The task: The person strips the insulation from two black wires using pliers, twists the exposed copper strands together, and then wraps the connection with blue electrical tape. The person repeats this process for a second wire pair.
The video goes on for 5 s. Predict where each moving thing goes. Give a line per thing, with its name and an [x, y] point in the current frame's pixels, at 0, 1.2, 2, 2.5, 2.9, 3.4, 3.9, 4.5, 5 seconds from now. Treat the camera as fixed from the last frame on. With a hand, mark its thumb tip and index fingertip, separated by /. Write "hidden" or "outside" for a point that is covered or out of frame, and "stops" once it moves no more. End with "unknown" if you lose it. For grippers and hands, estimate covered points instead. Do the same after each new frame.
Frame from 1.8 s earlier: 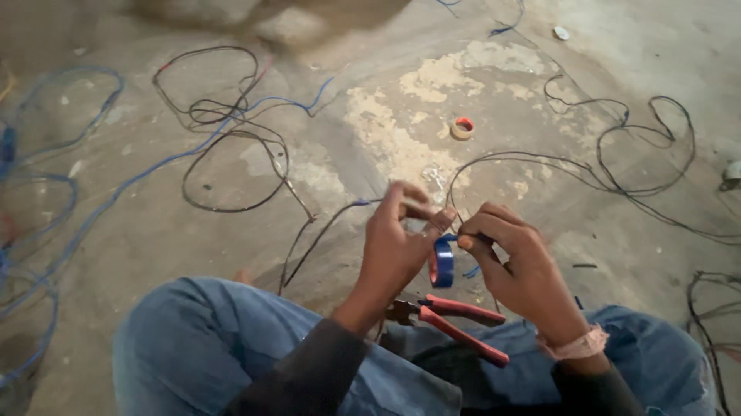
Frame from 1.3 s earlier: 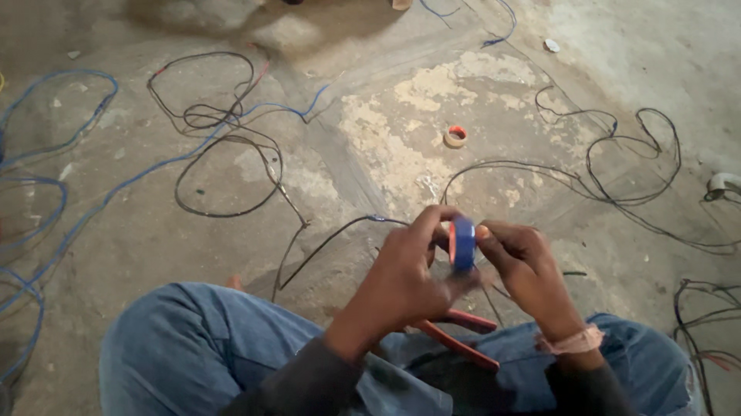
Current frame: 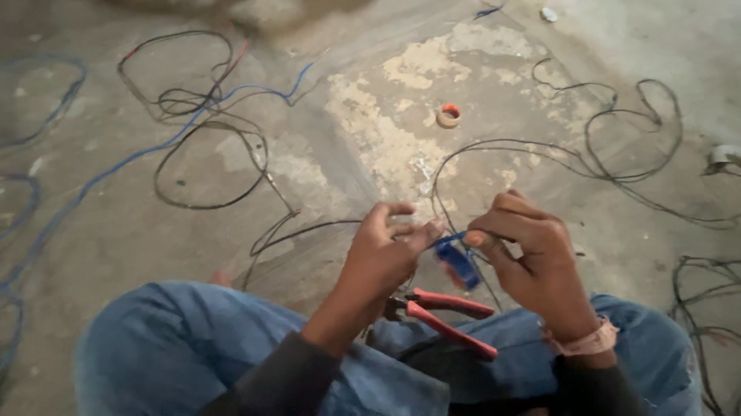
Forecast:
blue electrical tape roll: [459, 265] [450, 228] [457, 231] [456, 234] [444, 252] [447, 242] [456, 211] [443, 244] [441, 248]
spliced black wire: [454, 238] [473, 223] [448, 215] [434, 218] [440, 236] [437, 221] [448, 241] [432, 225] [436, 236]
left hand: [434, 225]/[419, 222] [414, 221]/[454, 249] [428, 209]/[450, 238] [413, 220]/[424, 219] [424, 252]/[433, 239] [422, 221]/[416, 225] [421, 251]/[433, 233] [420, 227]/[409, 228] [423, 243]/[424, 232]
right hand: [470, 235]/[475, 233] [484, 218]/[481, 223] [485, 214]/[480, 200] [477, 234]/[460, 235] [435, 270]/[448, 240] [448, 238]/[447, 239] [466, 265]/[465, 215] [441, 244]/[458, 237] [434, 267]/[453, 230]

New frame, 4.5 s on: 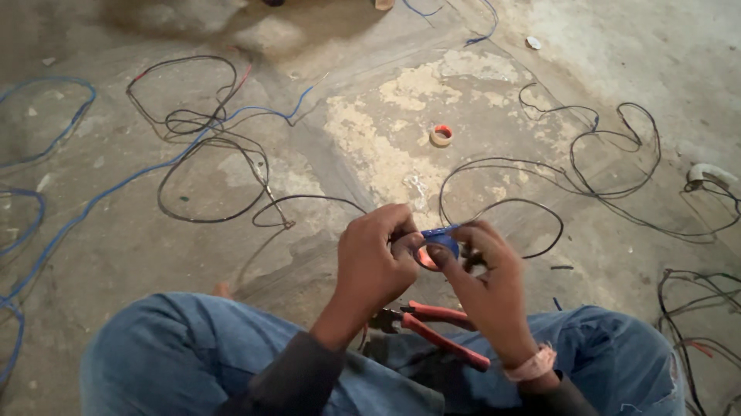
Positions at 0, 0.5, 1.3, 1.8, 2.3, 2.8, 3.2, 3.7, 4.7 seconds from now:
blue electrical tape roll: [437, 252] [435, 255] [492, 225] [454, 254] [443, 264] [461, 278] [471, 286] [483, 296] hidden
spliced black wire: [426, 233] [430, 242] [448, 239] [436, 236] [439, 249] [434, 248] [408, 249] [396, 237] [453, 190]
left hand: [414, 235]/[404, 237] [418, 250]/[418, 239] [420, 252]/[435, 242] [433, 237]/[427, 234] [429, 259]/[436, 245] [436, 249]/[435, 247] [399, 217]/[394, 227] [383, 188]/[377, 195] [312, 211]/[306, 186]
right hand: [434, 251]/[451, 245] [428, 273]/[445, 238] [513, 267]/[490, 214] [458, 248]/[484, 236] [437, 268]/[453, 240] [457, 254]/[449, 260] [418, 271]/[420, 285] [444, 269]/[456, 246] [547, 215]/[540, 212]

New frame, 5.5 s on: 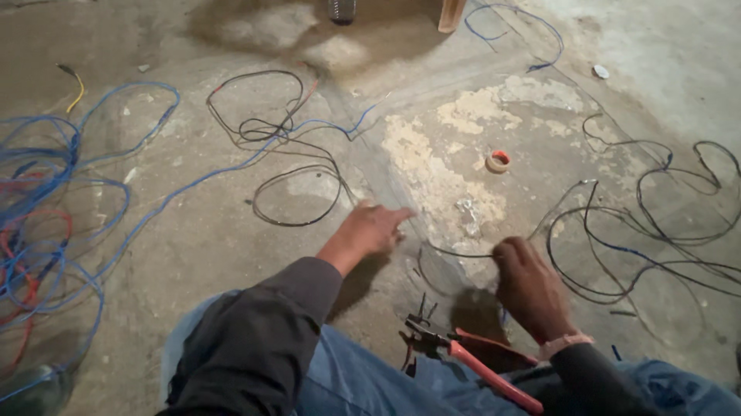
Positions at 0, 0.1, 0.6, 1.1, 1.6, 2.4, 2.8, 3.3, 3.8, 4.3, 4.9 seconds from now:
blue electrical tape roll: hidden hidden [540, 264] [526, 290] hidden hidden [513, 285] [522, 283] [533, 281] [471, 250] [467, 270]
spliced black wire: [475, 255] [454, 248] [488, 239] [483, 268] [478, 282] [470, 284] [475, 273] [473, 257] [465, 231] [463, 222] [461, 218]
left hand: [398, 235]/[409, 216] [406, 238]/[413, 233] [460, 248]/[459, 246] [479, 254]/[478, 268] [475, 276]/[466, 276] [457, 279]/[452, 283] [468, 267]/[460, 264] [465, 253]/[459, 251] [455, 233]/[449, 236] [459, 242]/[458, 233] [457, 240]/[454, 243]
right hand: [501, 265]/[495, 254] [513, 260]/[509, 252] [520, 252]/[519, 239] [497, 277]/[493, 268] [507, 294]/[493, 280] [493, 289]/[489, 285] [494, 278]/[491, 272] [492, 264]/[490, 259] [540, 262]/[537, 252] [473, 266]/[474, 262] [468, 290]/[484, 293]

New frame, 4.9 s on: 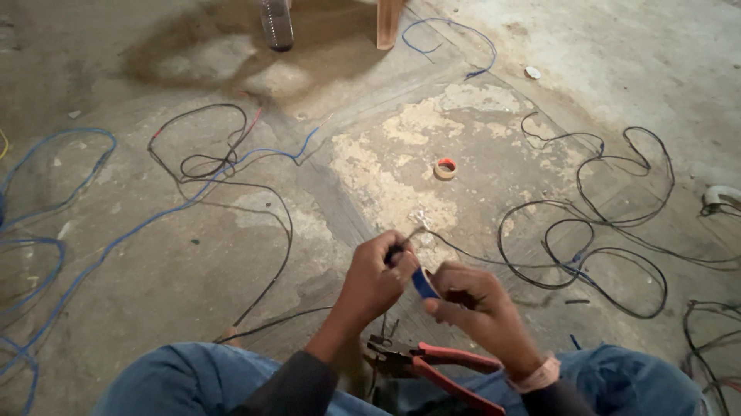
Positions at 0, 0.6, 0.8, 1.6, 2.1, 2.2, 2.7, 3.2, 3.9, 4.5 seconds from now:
blue electrical tape roll: [425, 284] [458, 236] [446, 238] [421, 272] [445, 264] [454, 254] [430, 268] [422, 278] [426, 267] [424, 285]
spliced black wire: [418, 230] [436, 267] [436, 261] [414, 252] [422, 261] [429, 265] [424, 260] [432, 259] [419, 251] [425, 273]
left hand: [413, 254]/[412, 257] [427, 270]/[422, 265] [424, 265]/[421, 253] [400, 255]/[402, 251] [402, 268]/[409, 262] [405, 273]/[413, 268] [421, 268]/[427, 251] [413, 263]/[417, 253] [404, 254]/[398, 250] [410, 280]/[408, 267]
right hand: [427, 305]/[444, 306] [461, 263]/[453, 255] [447, 270]/[442, 265] [430, 292]/[424, 283] [471, 280]/[449, 256] [469, 283]/[450, 251] [432, 290]/[431, 282] [446, 268]/[443, 259] [421, 271]/[427, 264] [421, 301]/[426, 283]

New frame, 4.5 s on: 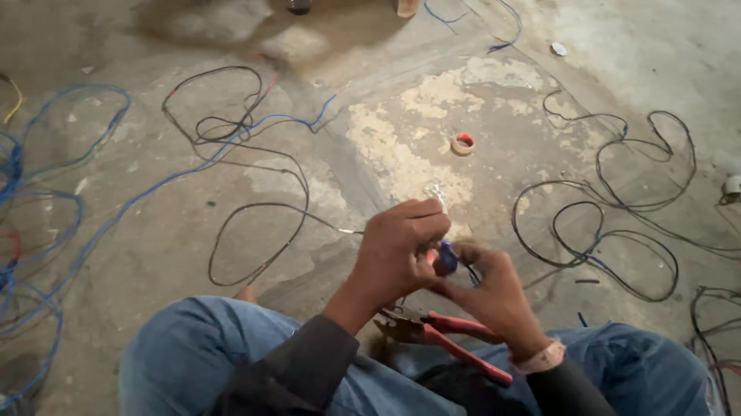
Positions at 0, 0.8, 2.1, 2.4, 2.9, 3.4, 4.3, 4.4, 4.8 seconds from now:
blue electrical tape roll: [441, 259] [476, 236] [468, 224] [440, 263] [460, 262] [439, 269] [456, 248] [435, 225] [434, 237]
spliced black wire: [446, 245] [449, 239] [457, 245] [435, 239] [438, 244] [420, 245] [456, 260] [450, 253] [450, 256]
left hand: [430, 252]/[430, 239] [440, 253]/[435, 251] [432, 265]/[441, 248] [428, 247]/[422, 238] [430, 248]/[425, 244] [436, 253]/[427, 244] [469, 256]/[449, 242] [458, 234]/[443, 242] [446, 238]/[435, 243]
right hand: [437, 275]/[443, 257] [482, 254]/[469, 233] [463, 276]/[466, 226] [437, 266]/[442, 260] [460, 261]/[454, 260] [445, 269]/[438, 268] [461, 261]/[461, 262] [460, 259]/[458, 262] [462, 255]/[462, 257]

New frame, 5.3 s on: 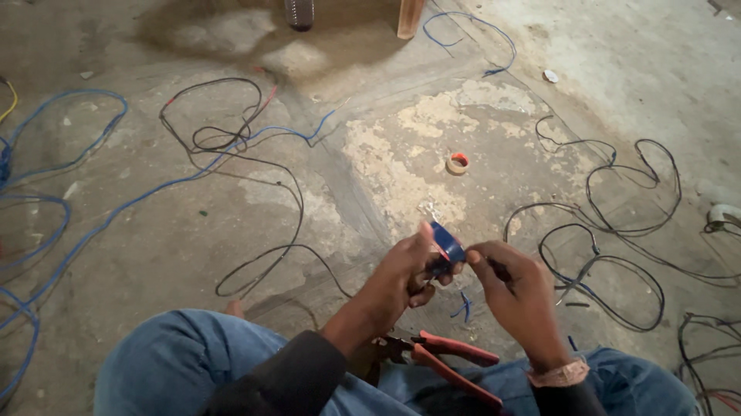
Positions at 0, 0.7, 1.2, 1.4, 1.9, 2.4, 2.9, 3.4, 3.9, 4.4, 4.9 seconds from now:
blue electrical tape roll: [445, 245] [447, 292] [432, 270] [444, 271] [426, 262] [422, 300] [438, 256] [413, 276] [428, 293] [414, 248] [430, 258]
spliced black wire: [463, 258] [451, 267] [460, 263] [465, 261] [436, 279] [437, 277] [447, 279] [431, 278] [434, 266] [434, 269] [441, 271]
left hand: [436, 235]/[453, 261] [440, 263]/[442, 268] [437, 254]/[447, 241] [450, 293]/[447, 236] [430, 234]/[422, 273] [436, 261]/[430, 271] [451, 261]/[445, 279] [429, 262]/[420, 277] [429, 256]/[433, 273] [431, 241]/[424, 272] [417, 248]/[430, 268]
right hand: [473, 261]/[470, 257] [465, 267]/[466, 267] [474, 263]/[468, 264] [478, 261]/[472, 258] [441, 287]/[443, 287] [446, 282]/[448, 284] [447, 284]/[445, 277] [444, 288]/[440, 275] [452, 282]/[445, 266] [450, 282]/[447, 277] [447, 275]/[445, 272]

